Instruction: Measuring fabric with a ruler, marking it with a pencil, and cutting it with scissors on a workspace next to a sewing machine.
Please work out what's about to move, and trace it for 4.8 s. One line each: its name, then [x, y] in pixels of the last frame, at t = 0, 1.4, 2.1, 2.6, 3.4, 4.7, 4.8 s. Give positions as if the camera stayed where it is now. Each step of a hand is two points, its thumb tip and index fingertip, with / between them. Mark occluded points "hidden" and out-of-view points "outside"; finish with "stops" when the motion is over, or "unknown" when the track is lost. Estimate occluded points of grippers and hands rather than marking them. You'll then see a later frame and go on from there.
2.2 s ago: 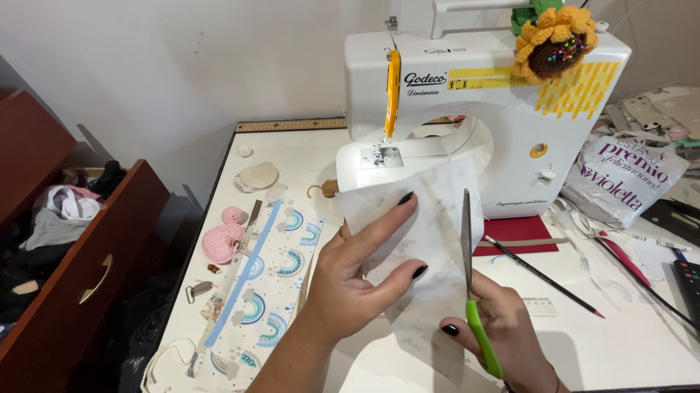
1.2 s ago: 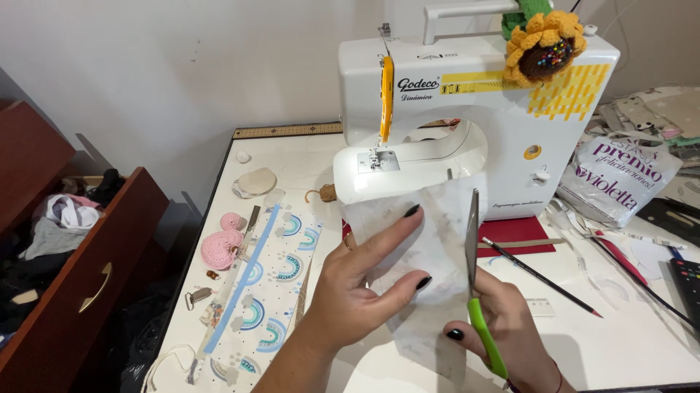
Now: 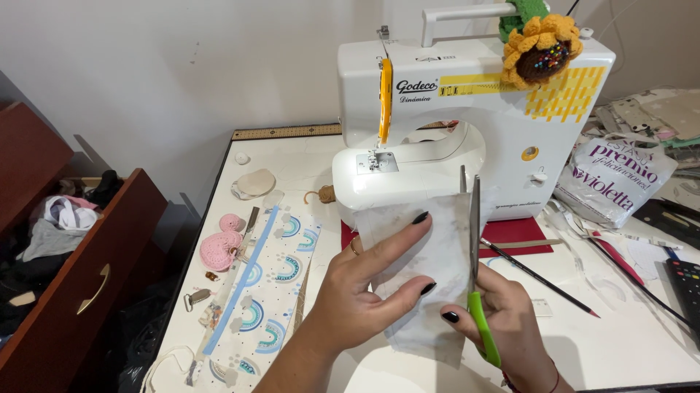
green-handled scissors: [474, 284] [485, 273] [519, 208] [684, 181] [530, 182] [449, 340] [447, 338]
white fabric piece: [422, 267] [429, 280] [418, 253] [486, 230] [434, 256] [380, 257] [379, 255]
left hand: [429, 281]/[424, 227] [437, 296]/[439, 241] [425, 271]/[389, 191] [437, 285]/[439, 256] [393, 245]/[365, 155] [398, 280]/[379, 220] [397, 280]/[377, 219]
right hand: [442, 305]/[439, 272] [454, 301]/[444, 261] [461, 252]/[468, 204] [576, 196]/[617, 162] [467, 220]/[487, 179] [436, 389]/[427, 349] [435, 383]/[427, 348]

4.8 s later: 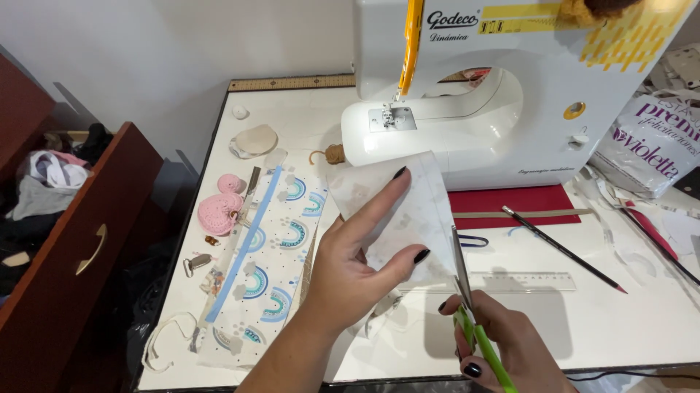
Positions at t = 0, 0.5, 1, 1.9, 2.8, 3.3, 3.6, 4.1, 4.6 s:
green-handled scissors: [466, 308] [465, 302] [464, 303] [461, 306] [460, 303] [464, 298] [462, 300] [461, 296] [458, 290]
right hand: [453, 354]/[442, 316] [453, 351]/[442, 311] [452, 341]/[444, 310] [450, 334]/[448, 319] [447, 340]/[427, 303] [445, 335]/[428, 294] [444, 344]/[425, 299] [441, 335]/[435, 309] [437, 322]/[436, 303]

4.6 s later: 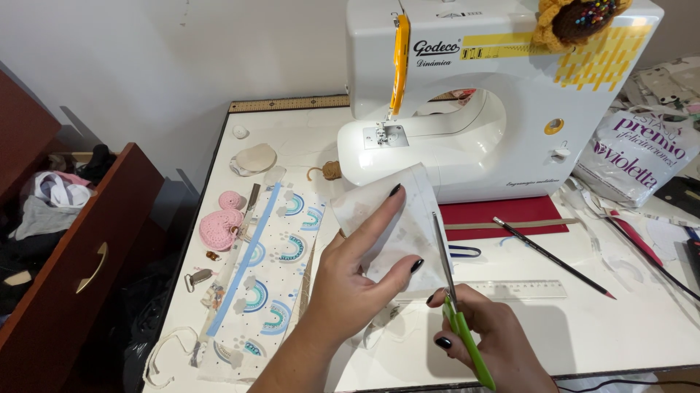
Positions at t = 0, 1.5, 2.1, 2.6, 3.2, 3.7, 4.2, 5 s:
green-handled scissors: [453, 299] [453, 316] [456, 302] [454, 302] [456, 313] [456, 316] [451, 308] [451, 302]
white fabric piece: [400, 231] [391, 233] [399, 240] [398, 239] [399, 249] [394, 236] [397, 243] [394, 241]
left hand: [414, 261]/[399, 196] [398, 255]/[369, 189] [411, 261]/[386, 201] [407, 261]/[381, 201] [405, 279]/[402, 223] [401, 263]/[377, 197] [407, 265]/[382, 196] [406, 264]/[381, 200]
right hand: [433, 331]/[432, 313] [436, 341]/[430, 323] [431, 325]/[436, 323] [434, 323]/[429, 314] [444, 333]/[437, 326] [443, 344]/[427, 323] [432, 321]/[420, 315] [438, 320]/[423, 310]

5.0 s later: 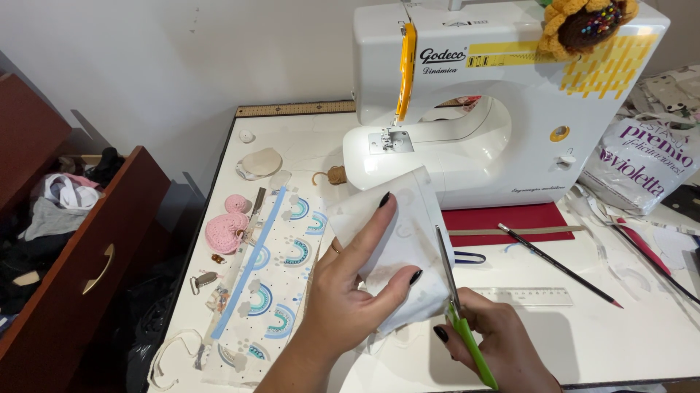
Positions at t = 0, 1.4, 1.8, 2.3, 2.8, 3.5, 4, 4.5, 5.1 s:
green-handled scissors: [456, 308] [483, 311] [477, 297] [468, 295] [464, 295] [467, 305] [490, 292] [484, 277] [476, 273]
white fabric piece: [400, 247] [451, 262] [439, 244] [429, 243] [425, 241] [419, 195] [474, 196] [461, 193] [454, 195]
left hand: [412, 269]/[388, 205] [460, 283]/[452, 208] [444, 261]/[434, 194] [436, 262]/[423, 199] [434, 262]/[419, 200] [453, 258]/[449, 188] [470, 224]/[477, 137] [459, 220]/[470, 130] [450, 213]/[463, 129]
right hand: [443, 327]/[428, 316] [450, 335]/[430, 272] [442, 320]/[432, 267] [438, 314]/[430, 285] [444, 317]/[433, 296] [438, 323]/[449, 326] [463, 325]/[440, 260] [463, 308]/[445, 259] [449, 295]/[449, 275]

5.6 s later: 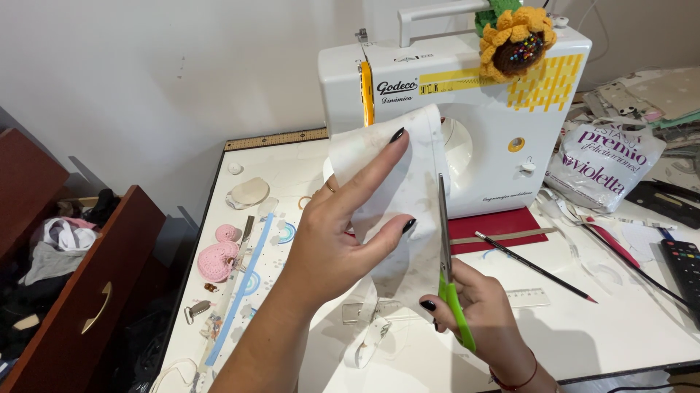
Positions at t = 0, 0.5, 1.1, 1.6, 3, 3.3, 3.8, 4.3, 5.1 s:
green-handled scissors: [447, 273] [457, 255] [456, 253] [456, 253] [451, 268] [451, 263] [450, 261] [450, 257] [441, 289]
white fabric piece: [402, 202] [418, 213] [417, 212] [417, 212] [405, 223] [409, 225] [411, 226] [409, 224] [402, 251]
left hand: [402, 219]/[400, 146] [417, 229]/[420, 154] [417, 227]/[422, 154] [419, 226]/[422, 154] [407, 213]/[404, 154] [414, 221]/[414, 157] [412, 220]/[415, 154] [416, 219]/[419, 156] [408, 258]/[403, 206]
right hand: [422, 299]/[422, 282] [436, 287]/[425, 242] [429, 277]/[428, 247] [428, 276]/[427, 251] [428, 301]/[429, 288] [427, 293]/[424, 267] [428, 290]/[418, 253] [426, 283]/[426, 265] [426, 316]/[420, 298]

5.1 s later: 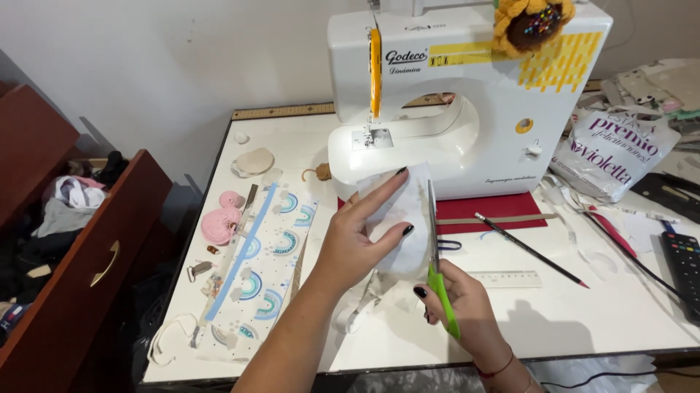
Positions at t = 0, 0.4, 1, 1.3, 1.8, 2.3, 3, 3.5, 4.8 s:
green-handled scissors: [435, 264] [429, 269] [440, 270] [445, 269] [446, 268] [444, 269] [457, 266] [458, 262] [587, 283]
white fabric piece: [398, 222] [389, 228] [406, 238] [410, 240] [411, 240] [409, 240] [423, 249] [422, 248] [205, 230]
thin white fabric strip: [364, 303] [364, 303] [364, 303] [364, 303] [364, 303] [364, 303] [364, 303] [364, 303] [349, 312]
left hand: [403, 229]/[402, 177] [398, 234]/[392, 182] [412, 253]/[415, 197] [417, 253]/[419, 203] [417, 255]/[418, 203] [417, 255]/[418, 204] [429, 269]/[438, 219] [427, 267]/[433, 214] [193, 217]/[172, 179]
right hand: [418, 288]/[414, 272] [416, 293]/[411, 279] [420, 301]/[416, 265] [424, 293]/[420, 268] [422, 290]/[420, 271] [422, 291]/[418, 275] [430, 288]/[428, 262] [431, 284]/[431, 261] [388, 271]/[382, 271]

